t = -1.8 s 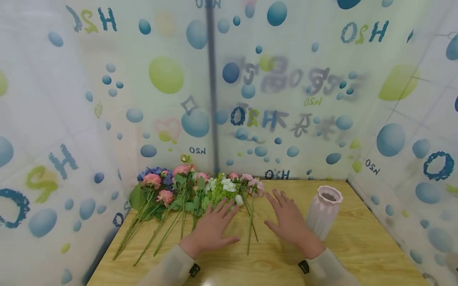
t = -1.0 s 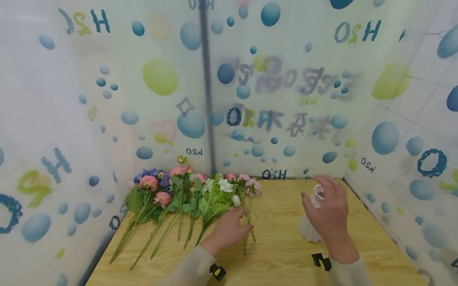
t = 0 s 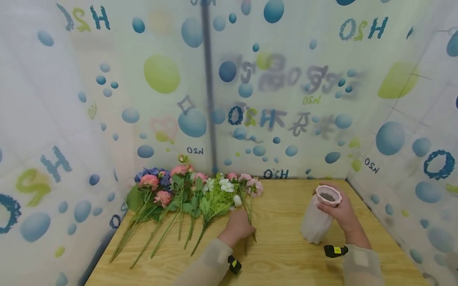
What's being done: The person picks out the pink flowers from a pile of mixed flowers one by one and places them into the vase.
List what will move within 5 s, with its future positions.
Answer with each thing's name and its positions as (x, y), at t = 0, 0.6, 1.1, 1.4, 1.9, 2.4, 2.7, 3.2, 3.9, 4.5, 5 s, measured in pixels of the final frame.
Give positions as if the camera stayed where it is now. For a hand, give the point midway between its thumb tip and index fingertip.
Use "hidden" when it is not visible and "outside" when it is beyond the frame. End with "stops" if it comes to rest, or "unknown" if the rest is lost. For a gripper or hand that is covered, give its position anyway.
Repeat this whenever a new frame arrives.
pale pink peony stem with two blooms and a bud: (252, 193) (253, 190) (263, 178) (268, 164) (276, 157) (292, 160) (297, 165) (316, 168) (419, 153) (434, 159) (406, 160)
left hand: (247, 229) (245, 224) (256, 220) (259, 211) (263, 207) (268, 210) (269, 212) (279, 210) (302, 202) (320, 204) (318, 205)
right hand: (316, 195) (312, 195) (312, 194) (312, 194) (323, 183) (284, 193) (277, 198) (289, 193) (359, 169) (377, 169) (359, 173)

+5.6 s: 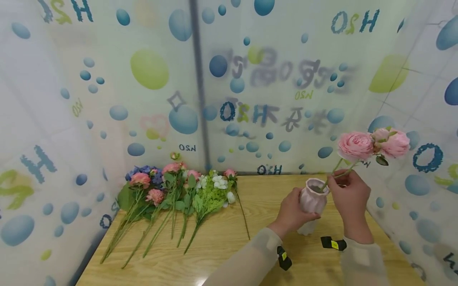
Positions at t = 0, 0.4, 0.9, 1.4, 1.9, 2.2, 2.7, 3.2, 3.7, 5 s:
pale pink peony stem with two blooms and a bud: (358, 153) (347, 162) (335, 167) (324, 183) (320, 181) stops
pink rose with large green leaves: (237, 192) (237, 192) (237, 192) (237, 192) (237, 192) (237, 192) (237, 192) (237, 192) (237, 192) (237, 176)
left hand: (310, 203) (310, 203) (310, 203) (310, 203) (310, 203) (310, 202) (310, 203) (287, 203) (244, 208) (237, 207)
right hand: (329, 177) (323, 180) (322, 179) (322, 178) (321, 181) (323, 182) (329, 191) (322, 184) (318, 183) (311, 187)

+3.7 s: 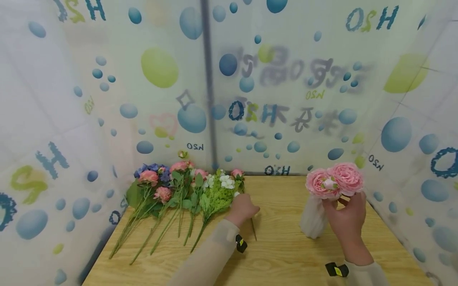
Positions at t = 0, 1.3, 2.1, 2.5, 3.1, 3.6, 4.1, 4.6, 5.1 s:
pink rose with large green leaves: (243, 188) (248, 177) (249, 175) (251, 176) (270, 187) (273, 193) (279, 195) (294, 196) (332, 198)
left hand: (251, 209) (244, 208) (242, 209) (245, 212) (259, 221) (263, 227) (261, 231) (267, 224) (298, 206)
right hand: (329, 186) (321, 190) (331, 207) (297, 215) (264, 207) (262, 211) (268, 209) (283, 210) (321, 207)

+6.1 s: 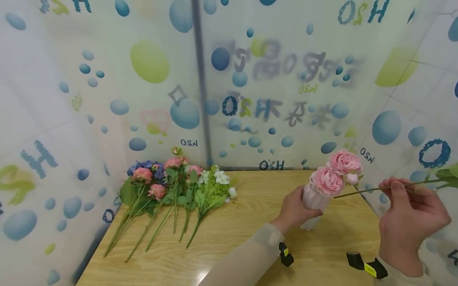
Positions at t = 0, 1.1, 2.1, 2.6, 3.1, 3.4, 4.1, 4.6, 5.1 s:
pink rose with large green leaves: (431, 181) (372, 164) (345, 162) stops
left hand: (313, 199) (313, 200) (313, 200) (312, 199) (313, 199) (308, 201) (255, 201) (218, 199) (194, 202)
right hand: (394, 182) (346, 173) (323, 181) (326, 181) (330, 181) (323, 185) (313, 184) stops

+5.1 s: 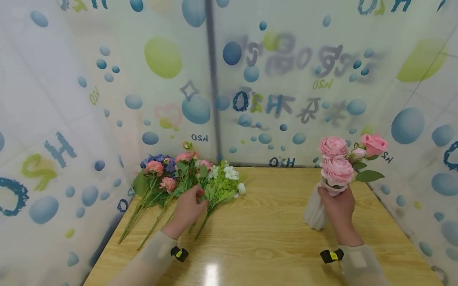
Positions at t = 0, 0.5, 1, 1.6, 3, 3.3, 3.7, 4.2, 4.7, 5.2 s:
pink rose with short thin stem: (200, 180) (200, 180) (200, 183) (199, 182) (230, 169) (239, 171) (247, 173) (267, 182) (275, 186) (281, 188)
left hand: (203, 197) (193, 208) (192, 211) (186, 209) (220, 201) (230, 203) (238, 205) (252, 217) (257, 222) (261, 220)
right hand: (322, 183) (322, 183) (322, 184) (322, 184) (326, 186) (340, 192) (312, 201) (270, 193) (263, 198) (268, 199)

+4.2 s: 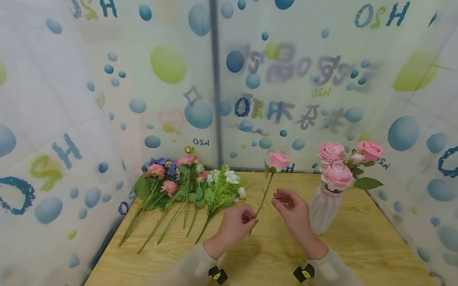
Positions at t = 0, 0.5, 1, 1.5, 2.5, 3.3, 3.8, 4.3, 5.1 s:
pink rose with short thin stem: (268, 185) (276, 189) (282, 191) (328, 193) (425, 183) (397, 168) (371, 169) (369, 177) (366, 178)
left hand: (253, 220) (257, 225) (261, 223) (276, 214) (315, 206) (320, 205) stops
right hand: (271, 196) (264, 201) (269, 202) (310, 202) (397, 181) (366, 172) (346, 175) (347, 176) (337, 186)

